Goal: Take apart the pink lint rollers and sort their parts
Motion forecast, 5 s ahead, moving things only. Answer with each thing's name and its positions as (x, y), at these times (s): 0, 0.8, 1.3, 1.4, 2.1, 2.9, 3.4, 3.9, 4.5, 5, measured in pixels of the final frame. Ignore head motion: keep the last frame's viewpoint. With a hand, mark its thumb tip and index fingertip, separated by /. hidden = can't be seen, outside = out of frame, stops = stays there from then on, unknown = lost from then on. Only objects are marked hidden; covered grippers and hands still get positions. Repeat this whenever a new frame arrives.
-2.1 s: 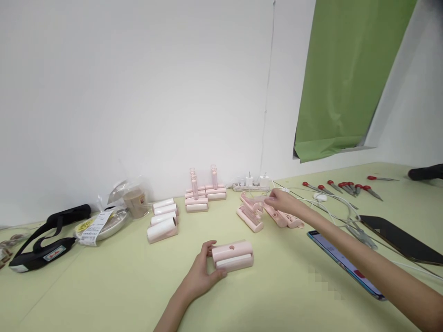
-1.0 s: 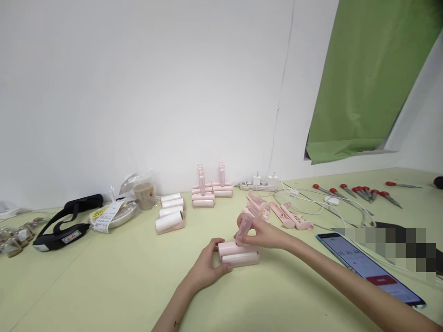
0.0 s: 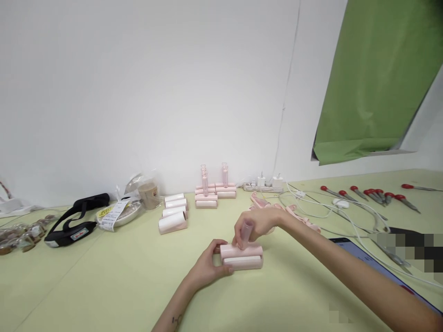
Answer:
pink lint roller head: (242, 256) (245, 257) (249, 258) (247, 256) (247, 256) (247, 250) (254, 253) (254, 261) (244, 259) hidden
pink heart-loop handle cap: hidden (272, 212) (248, 213) (245, 213) (244, 207) (243, 209) (246, 216) stops
left hand: (232, 271)/(228, 247) (259, 232)/(247, 211) (259, 223)/(247, 232) (257, 225)/(247, 234) (255, 234)/(250, 226) unknown
right hand: (253, 241)/(241, 247) (272, 213)/(274, 215) (245, 211)/(240, 210) (244, 213)/(238, 212) (232, 216)/(227, 220) (237, 223)/(228, 239) (236, 233)/(224, 243) (238, 236)/(226, 244) (240, 208)/(227, 215) (232, 226)/(223, 232)

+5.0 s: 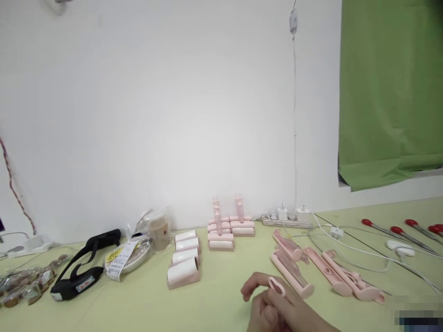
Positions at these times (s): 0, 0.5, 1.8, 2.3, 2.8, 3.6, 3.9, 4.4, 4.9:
pink lint roller head: hidden hidden hidden hidden outside (243, 240) (247, 237) stops
translucent pink handle tube: hidden hidden hidden hidden (259, 313) (242, 223) stops
pink heart-loop handle cap: (276, 287) (276, 298) hidden hidden (266, 282) (242, 209) stops
white adhesive roll: (183, 271) (183, 271) (183, 271) (183, 271) (183, 271) (189, 278) (242, 298) (277, 280) (274, 290)
clear pink roller cover: (185, 281) (185, 281) (185, 281) (185, 281) (185, 281) (192, 289) (241, 310) (227, 250) (232, 263)
round pink roll end plug: hidden hidden hidden hidden hidden hidden hidden (263, 276) (256, 286)
round pink roll end plug: hidden hidden hidden hidden hidden hidden hidden (264, 285) (262, 299)
left hand: (273, 309)/(283, 307) (270, 316)/(267, 323) unknown
right hand: (256, 292)/(245, 299) (256, 299)/(257, 322) unknown

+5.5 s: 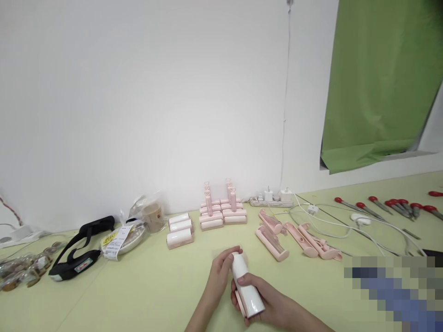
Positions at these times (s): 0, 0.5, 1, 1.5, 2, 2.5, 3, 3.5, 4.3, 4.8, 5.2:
white adhesive roll: (247, 286) (250, 287) (225, 258) (235, 265) (241, 273) (245, 261) (237, 286) (221, 271) (219, 271) (214, 269) (215, 271)
round pink roll end plug: (236, 254) (236, 257) (213, 248) hidden hidden hidden hidden hidden hidden hidden hidden
round pink roll end plug: (239, 302) (243, 304) (235, 268) (237, 266) (245, 280) (250, 280) (236, 315) (224, 295) (222, 293) (220, 286) (218, 293)
pink roller housing: (300, 240) (300, 240) (300, 240) (300, 240) (300, 240) (300, 240) (300, 240) (300, 240) (305, 243) (232, 260) (223, 268)
left hand: (233, 251)/(238, 247) (241, 262)/(243, 250) (219, 252)/(215, 235) (237, 272)/(234, 258) (242, 283)/(248, 278) (243, 287)/(229, 257) (236, 255)/(239, 254) (216, 247)/(222, 255) (212, 248)/(218, 253) (206, 247)/(215, 254) (211, 246)/(222, 251)
right hand: (238, 280)/(233, 289) (238, 280)/(234, 292) (243, 254)/(234, 254) (247, 257)/(234, 257) (246, 268)/(234, 251) (246, 288)/(244, 235) (245, 329)/(234, 250) (261, 228)/(257, 224) (288, 232)/(290, 230) (235, 242)/(233, 251) (225, 248)/(229, 264)

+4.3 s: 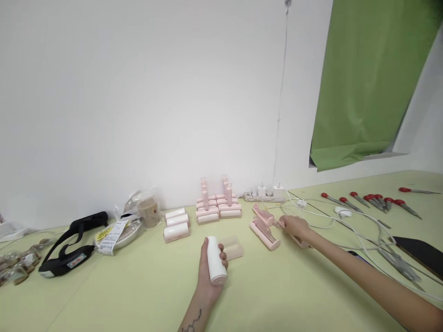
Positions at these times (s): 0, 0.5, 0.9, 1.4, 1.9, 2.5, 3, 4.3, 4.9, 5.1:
white adhesive roll: (215, 260) (211, 258) (211, 260) (212, 257) (226, 268) (235, 277) (254, 301) (234, 253) (244, 268) (246, 271)
clear pink roller cover: (232, 249) (232, 249) (232, 249) (232, 249) (232, 249) (232, 249) (232, 249) (239, 265) (247, 272) (249, 275)
round pink roll end plug: (219, 279) (217, 273) (215, 279) (223, 286) (233, 294) (235, 309) hidden hidden hidden hidden
pink roller housing: (293, 232) (230, 246) (221, 254) (225, 256) (239, 268) (248, 285) (274, 314) (231, 244) (242, 258) (243, 260)
translucent pink handle tube: (264, 231) (264, 231) (264, 231) (264, 231) (264, 231) (264, 231) (264, 231) hidden (263, 222) (263, 221)
left hand: (209, 239)/(214, 244) (203, 238)/(212, 244) (208, 237)/(218, 241) (216, 238)/(219, 238) (231, 245)/(225, 241) (252, 279)/(243, 254) outside/(270, 304) (231, 271)/(222, 247) (235, 278)/(226, 246) (237, 280)/(228, 248)
right hand: (278, 223)/(280, 222) (232, 231)/(230, 240) (222, 237)/(225, 252) (224, 242)/(225, 246) (230, 243)/(226, 230) (246, 254)/(240, 254) (279, 296)/(276, 303) (235, 241)/(231, 239) (263, 219)/(261, 224) (268, 223)/(271, 227)

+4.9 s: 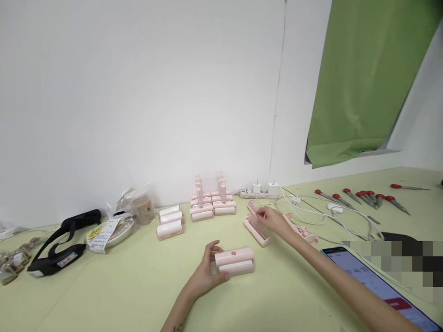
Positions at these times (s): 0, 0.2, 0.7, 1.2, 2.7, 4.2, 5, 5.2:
white adhesive roll: (235, 267) (237, 269) (237, 269) (237, 269) (238, 271) (238, 279) stops
clear pink roller cover: (237, 271) (239, 274) (238, 274) (238, 274) (238, 276) (239, 284) stops
pink roller housing: (234, 256) (235, 258) (236, 258) (235, 259) (237, 259) (240, 268) stops
translucent pink handle tube: (257, 219) (257, 219) (252, 209) (241, 238) (235, 241) (234, 252) stops
left hand: (227, 276)/(219, 244) (229, 278)/(221, 246) (230, 279)/(222, 248) (230, 279)/(227, 253) (236, 256)/(217, 217) (216, 222)/(237, 245) (217, 220)/(235, 240) (219, 221)/(234, 242)
right hand: (257, 217)/(255, 221) (262, 220)/(265, 224) (254, 218)/(254, 224) (238, 253)/(238, 249) (275, 203)/(266, 198) (230, 235)/(228, 237) (224, 232)/(230, 234) (225, 236)/(230, 233)

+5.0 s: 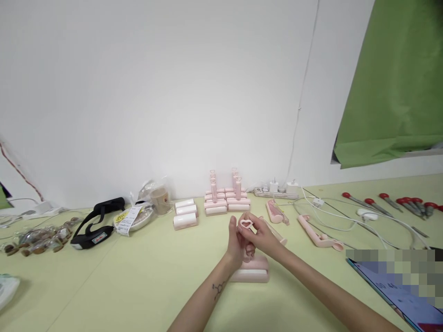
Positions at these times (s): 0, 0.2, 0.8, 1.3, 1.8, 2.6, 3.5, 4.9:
white adhesive roll: (249, 275) (251, 275) (250, 274) (250, 274) (244, 244) (238, 215) stops
clear pink roller cover: (250, 279) (251, 280) (251, 277) (249, 277) (244, 247) (239, 218) stops
pink roller housing: (252, 264) (253, 264) (254, 262) (255, 265) (257, 270) (238, 208) stops
translucent pink handle tube: (247, 247) (249, 247) (249, 249) hidden hidden (238, 195) stops
pink heart-loop handle cap: (246, 224) (248, 225) (249, 224) (253, 228) (251, 233) (239, 181) stops
white adhesive roll: (185, 219) (185, 219) (185, 219) (185, 219) (185, 219) (186, 219) (251, 248) (257, 256)
clear pink roller cover: (186, 226) (186, 226) (186, 226) (186, 226) (186, 226) (187, 225) (224, 231) (216, 243)
round pink roll end plug: hidden hidden hidden hidden hidden hidden (238, 247) (246, 230)
left hand: (233, 215)/(250, 236) (234, 215)/(249, 238) (241, 219)/(244, 243) (248, 221)/(249, 241) (235, 228)/(250, 255) (186, 225)/(175, 219) (226, 211)/(220, 206) (243, 227)/(251, 226)
right hand: (239, 227)/(245, 229) (240, 230)/(245, 228) (237, 232)/(228, 245) (240, 236)/(228, 242) (240, 241)/(232, 240) (236, 190)/(239, 179) (251, 232)/(241, 236) (244, 248)/(241, 247)

